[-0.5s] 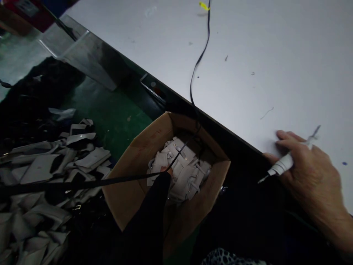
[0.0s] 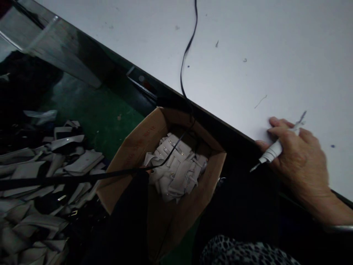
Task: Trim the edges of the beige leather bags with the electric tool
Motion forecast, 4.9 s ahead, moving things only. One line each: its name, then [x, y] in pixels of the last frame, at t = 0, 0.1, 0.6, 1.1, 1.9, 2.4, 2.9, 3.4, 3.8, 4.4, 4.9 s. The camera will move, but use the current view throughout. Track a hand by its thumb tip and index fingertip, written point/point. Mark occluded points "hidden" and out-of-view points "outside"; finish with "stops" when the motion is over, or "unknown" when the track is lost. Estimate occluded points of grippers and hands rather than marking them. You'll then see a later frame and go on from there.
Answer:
beige leather bag: hidden hidden [197, 203] outside hidden hidden hidden hidden hidden outside outside

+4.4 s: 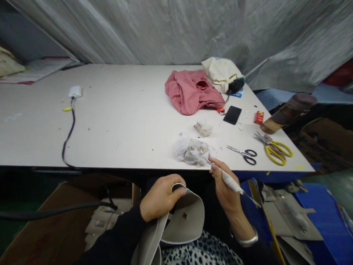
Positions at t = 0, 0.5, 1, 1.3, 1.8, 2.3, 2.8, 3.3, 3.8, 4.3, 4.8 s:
white pen-shaped electric tool: [231, 182] [223, 166] [219, 164] [215, 162] [218, 166] [213, 160] [232, 170] [216, 162] [218, 159] [212, 160] [207, 159]
beige leather bag: [174, 221] [175, 214] [169, 210] [174, 209] [176, 210] [178, 214] [176, 207] [169, 204] [171, 206] [172, 207] [174, 209]
left hand: [185, 192]/[186, 192] [182, 181]/[179, 183] [185, 172]/[181, 173] [188, 174]/[184, 174] [192, 178]/[189, 178] [195, 182]/[192, 183] [190, 174]/[185, 175] [180, 166]/[175, 167] [183, 167]/[179, 168] [184, 169]/[181, 171] [188, 172]/[183, 172]
right hand: [213, 167]/[208, 161] [207, 158]/[206, 158] [205, 157]/[203, 157] [201, 155]/[201, 156] [203, 165]/[199, 169] [201, 163]/[199, 173] [215, 161]/[209, 164] [203, 155]/[202, 156] [203, 157]/[199, 162] [195, 160]/[193, 165] [193, 160]/[190, 166]

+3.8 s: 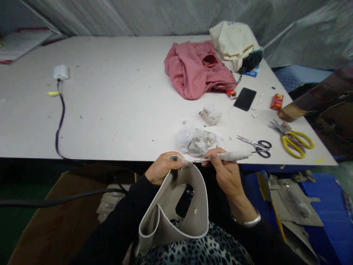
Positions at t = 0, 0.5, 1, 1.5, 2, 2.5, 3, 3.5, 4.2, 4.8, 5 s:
white pen-shaped electric tool: [232, 156] [223, 156] [217, 155] [225, 199] [205, 231] [193, 263] [202, 236] [203, 225] [198, 240] [201, 236] [200, 235]
beige leather bag: [175, 206] [176, 208] [179, 209] [179, 223] outside [150, 223] [151, 216] [157, 226] [155, 234] [148, 234] [148, 235]
left hand: [188, 163]/[183, 162] [190, 166]/[185, 166] [194, 169]/[188, 167] [194, 178]/[188, 176] [185, 209]/[186, 214] [121, 185]/[122, 182] [115, 190]/[115, 186] [122, 216]/[120, 212] [115, 228]/[115, 223] [101, 249]/[104, 247] [102, 252]/[104, 250]
right hand: [212, 152]/[207, 158] [203, 155]/[200, 160] [200, 155]/[196, 161] [214, 180]/[207, 172] [181, 226]/[185, 215] [179, 250]/[171, 233] [178, 235]/[191, 227] [191, 221]/[199, 221] [189, 240]/[188, 231] [192, 236]/[193, 228] [192, 235]/[191, 228]

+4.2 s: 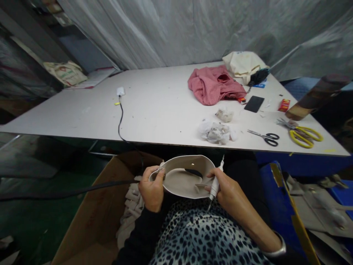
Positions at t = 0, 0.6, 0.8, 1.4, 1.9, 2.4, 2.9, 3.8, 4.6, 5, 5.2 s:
white pen-shaped electric tool: [216, 185] [218, 178] [217, 178] [219, 171] [215, 172] [208, 169] [211, 160] [240, 140] [248, 136] [244, 150] [242, 148]
beige leather bag: [186, 177] [183, 174] [183, 174] [177, 175] [172, 198] [171, 190] [180, 195] [191, 178] [198, 184] [201, 187] [203, 188]
left hand: [163, 169]/[162, 169] [157, 177]/[157, 178] [157, 178]/[157, 179] [148, 180]/[148, 182] [176, 167]/[184, 153] [180, 171]/[192, 162] [202, 162]/[203, 158] [211, 152]/[210, 153] [212, 157]/[213, 157] [215, 159]/[215, 159] [216, 161]/[216, 161]
right hand: [209, 185]/[209, 178] [212, 179]/[213, 174] [212, 179]/[211, 174] [204, 169]/[211, 164] [199, 168]/[206, 166] [197, 164]/[201, 164] [202, 154]/[205, 155] [229, 134]/[227, 133] [230, 133]/[227, 136] [227, 148]/[224, 153] [226, 147]/[223, 154]

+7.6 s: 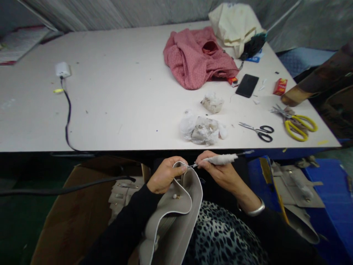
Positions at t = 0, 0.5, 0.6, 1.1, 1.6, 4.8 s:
white pen-shaped electric tool: [222, 159] [227, 176] [214, 179] [206, 197] [211, 201] [143, 157]
beige leather bag: [174, 215] [174, 220] [178, 221] [183, 249] [183, 252] hidden
left hand: [191, 169]/[187, 168] [191, 169]/[187, 170] [191, 170]/[187, 171] [192, 182]/[193, 186] [195, 196]/[197, 190] [138, 209]/[136, 209]
right hand: [200, 162]/[197, 166] [211, 164]/[203, 162] [202, 169]/[199, 169] [192, 190]/[193, 186] [200, 194]/[201, 196] [138, 156]/[138, 149]

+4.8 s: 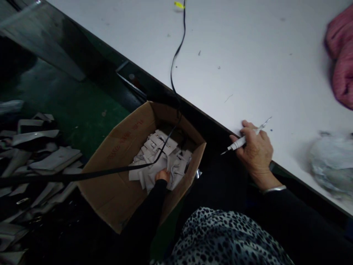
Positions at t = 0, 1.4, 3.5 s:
white pen-shaped electric tool: [239, 144] [335, 245] outside
beige leather bag: [168, 171] outside outside
right hand: [232, 137]/[239, 131] [313, 243]/[331, 234] outside

